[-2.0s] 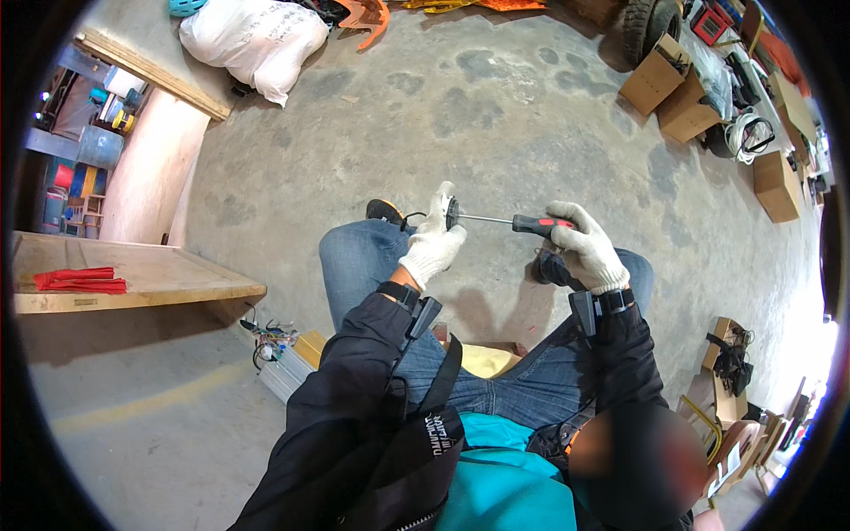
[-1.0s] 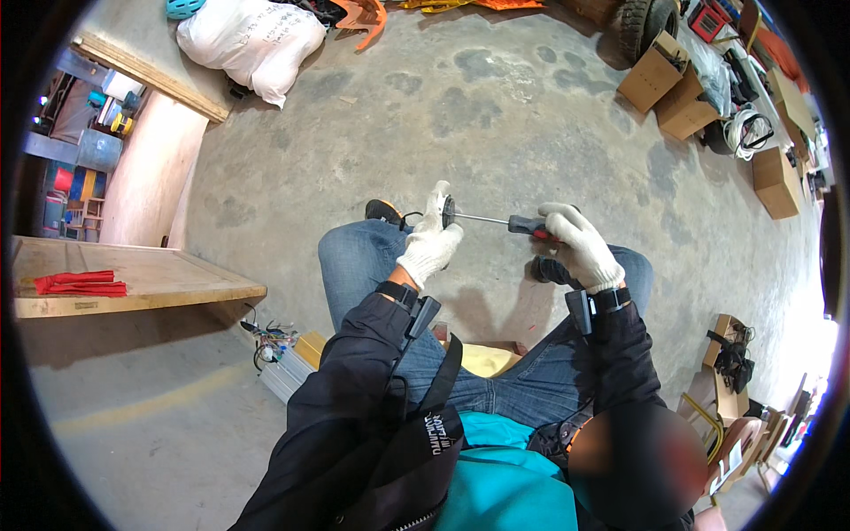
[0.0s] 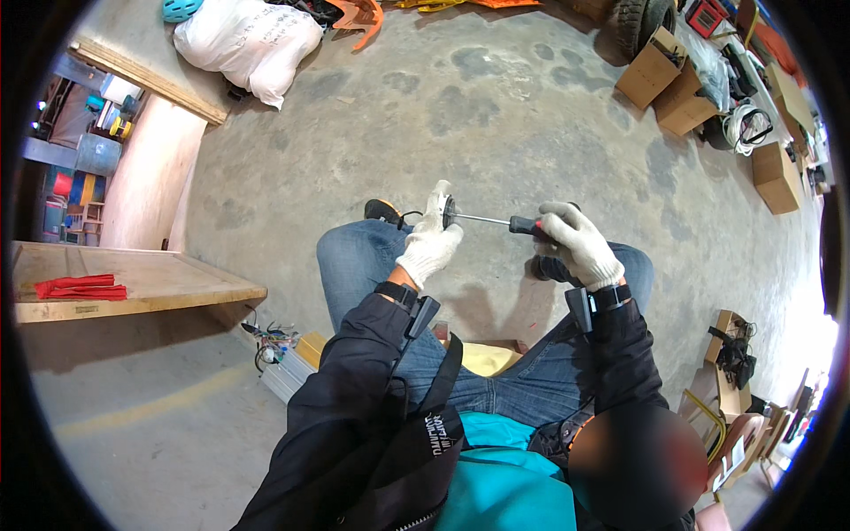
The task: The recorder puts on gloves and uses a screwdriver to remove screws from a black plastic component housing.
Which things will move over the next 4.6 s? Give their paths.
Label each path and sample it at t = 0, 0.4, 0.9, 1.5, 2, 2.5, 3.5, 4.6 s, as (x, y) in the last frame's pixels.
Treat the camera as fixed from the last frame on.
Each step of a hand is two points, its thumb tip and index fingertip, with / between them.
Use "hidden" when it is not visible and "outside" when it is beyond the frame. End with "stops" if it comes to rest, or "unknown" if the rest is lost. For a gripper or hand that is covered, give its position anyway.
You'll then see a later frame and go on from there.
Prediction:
black and red screwdriver: (515, 224) (520, 220) (518, 222) (541, 197) (518, 221) (506, 221) (503, 225) (520, 234)
black oval plastic housing: (449, 214) (451, 214) (450, 214) (461, 237) (490, 245) (496, 247) (497, 243) (463, 236)
left hand: (453, 229)/(444, 187) (454, 231)/(444, 189) (455, 229)/(443, 188) (469, 240)/(466, 218) (502, 251)/(499, 227) (500, 254)/(492, 226) (499, 257)/(497, 233) (477, 225)/(470, 210)
right hand: (549, 219)/(541, 213) (557, 215)/(545, 213) (552, 223)/(544, 212) (543, 225)/(530, 212) (505, 235)/(507, 217) (506, 233)/(510, 224) (508, 243)/(510, 233) (527, 251)/(530, 249)

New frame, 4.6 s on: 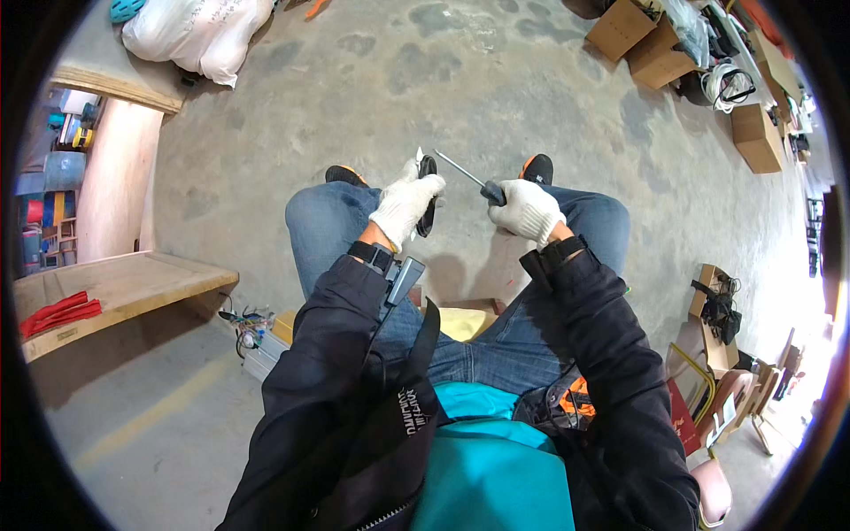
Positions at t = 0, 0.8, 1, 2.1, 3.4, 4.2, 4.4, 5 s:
black and red screwdriver: (487, 190) (495, 180) (500, 175) (598, 149) (584, 139) (563, 138) (564, 140) (547, 139)
black oval plastic housing: (426, 196) (423, 194) (421, 193) (409, 171) (416, 160) (411, 160) stops
left hand: (441, 183)/(432, 168) (429, 182)/(423, 171) (427, 177)/(423, 171) (396, 140)/(410, 142) (400, 129)/(417, 134) (394, 129)/(412, 134) stops
right hand: (496, 207)/(499, 206) (499, 198)/(509, 201) (498, 190)/(508, 193) (573, 147)/(571, 157) (552, 146)/(552, 152) (536, 151)/(539, 154) (538, 152)/(541, 154) (523, 150)/(525, 155)

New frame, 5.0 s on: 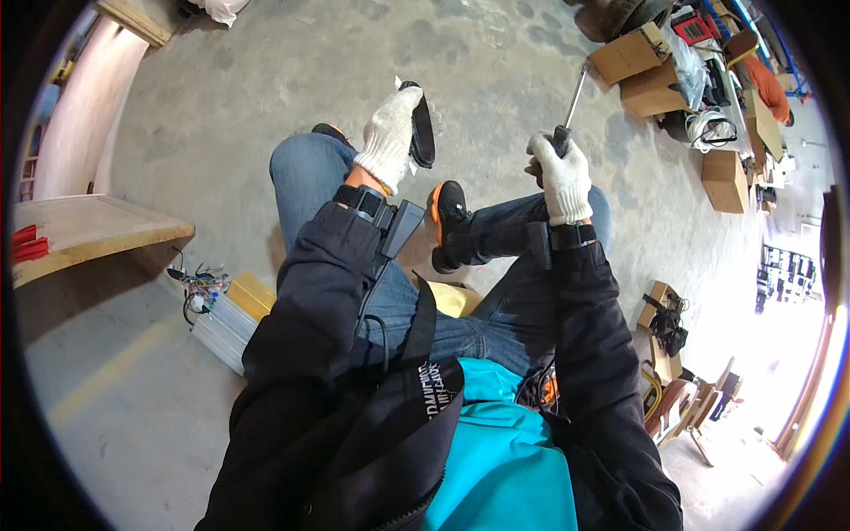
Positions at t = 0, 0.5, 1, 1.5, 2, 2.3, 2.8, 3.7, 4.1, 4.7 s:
black and red screwdriver: (562, 134) (568, 140) (570, 145) (513, 140) (537, 138) (518, 140) (519, 134) (510, 146) (506, 150) (500, 157)
black oval plastic housing: (420, 126) (426, 123) (433, 130) (469, 142) (504, 138) (482, 145) (449, 137) (409, 140) (408, 141) (406, 156)
left hand: (413, 91)/(426, 98) (418, 88)/(431, 96) (422, 91)/(438, 99) (460, 107)/(478, 113) (453, 97)/(453, 98) (464, 110)/(489, 127) (437, 98)/(469, 115) (389, 100)/(429, 118) (389, 98)/(430, 120) (401, 119)/(417, 125)
right hand: (539, 139)/(536, 144) (544, 145)/(542, 151) (550, 150)/(546, 152) (496, 153)/(493, 156) (515, 149)/(512, 151) (500, 157)/(493, 153) (519, 156)/(512, 139) (546, 155)/(534, 153) (542, 156)/(531, 157) (541, 149)/(523, 180)

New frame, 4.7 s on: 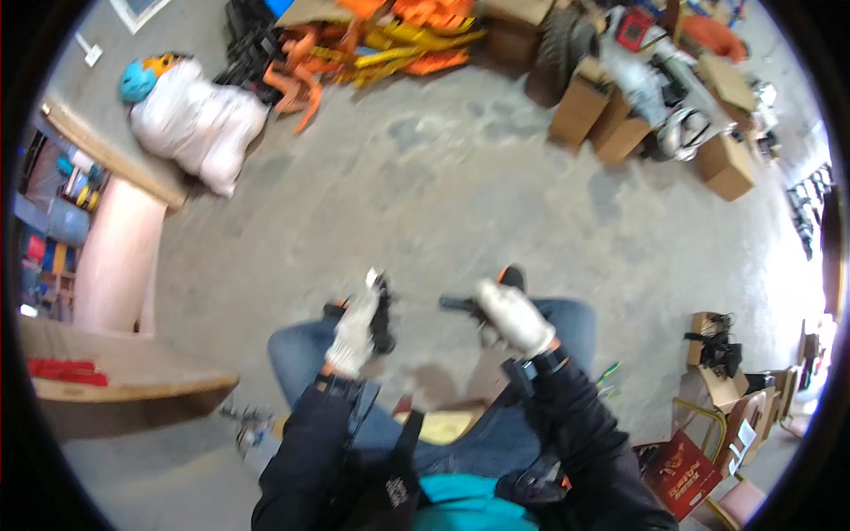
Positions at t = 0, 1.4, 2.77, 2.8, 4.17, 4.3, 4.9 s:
black and red screwdriver: (449, 303) (429, 303) (440, 295) stops
black oval plastic housing: (381, 316) (361, 322) (374, 313) stops
left hand: (367, 288)/(386, 286) (351, 288)/(370, 297) (359, 283)/(384, 291) stops
right hand: (482, 283)/(479, 313) (453, 300)/(451, 284) (478, 282)/(475, 271) (477, 284)/(473, 276) (474, 277)/(469, 281) (478, 278)/(468, 294) (474, 289)/(471, 274)

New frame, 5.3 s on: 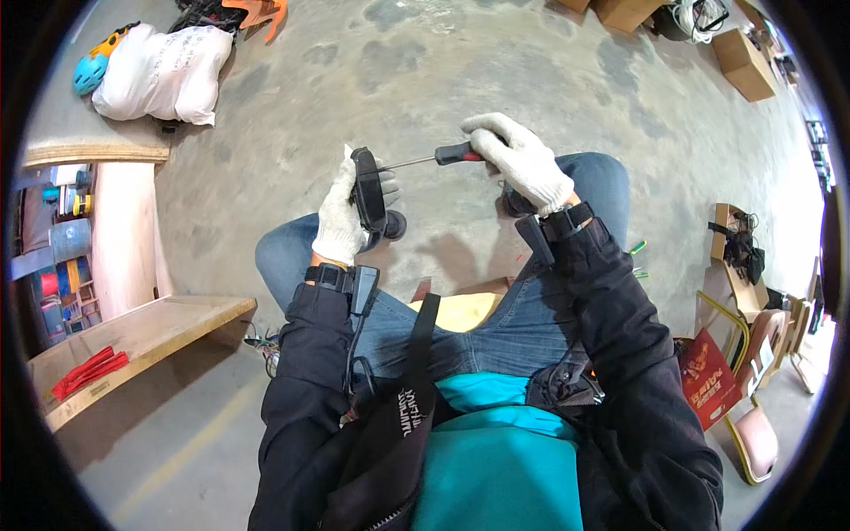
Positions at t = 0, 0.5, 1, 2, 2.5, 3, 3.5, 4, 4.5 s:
black and red screwdriver: (442, 155) (444, 156) (446, 154) (437, 152) (462, 155) (464, 148) (454, 150) (450, 155) (447, 155)
black oval plastic housing: (368, 190) (368, 190) (371, 190) (362, 194) (391, 189) (390, 184) (380, 188) (375, 190) (371, 188)
left hand: (343, 160)/(378, 164) (342, 159)/(379, 163) (343, 159)/(381, 164) (347, 156)/(377, 162) (368, 157)/(399, 166) (370, 154)/(399, 162) (358, 156)/(390, 161) (346, 158)/(385, 162) (343, 159)/(382, 161)
right hand: (478, 141)/(474, 132) (485, 135)/(476, 131) (486, 136)/(479, 129) (481, 140)/(474, 129) (498, 141)/(489, 129) (500, 129)/(490, 125) (491, 125)/(482, 125) (483, 133)/(479, 131) (484, 145)/(483, 134)

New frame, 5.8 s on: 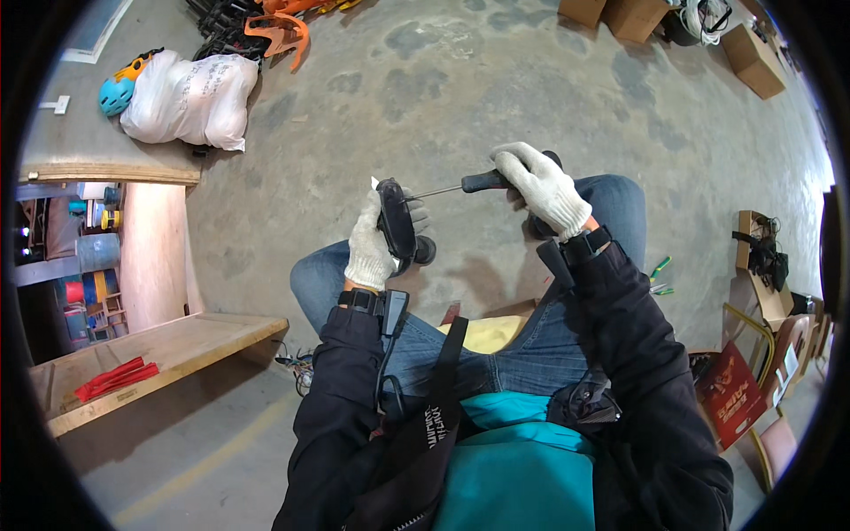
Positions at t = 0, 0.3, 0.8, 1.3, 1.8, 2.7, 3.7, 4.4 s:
black oval plastic housing: (396, 220) (398, 221) (396, 217) (398, 210) (406, 206) (403, 214) stops
right hand: (500, 169)/(496, 155) (502, 165)/(500, 151) (513, 161)/(511, 146) (504, 162)/(499, 163) (504, 160)/(499, 168) stops

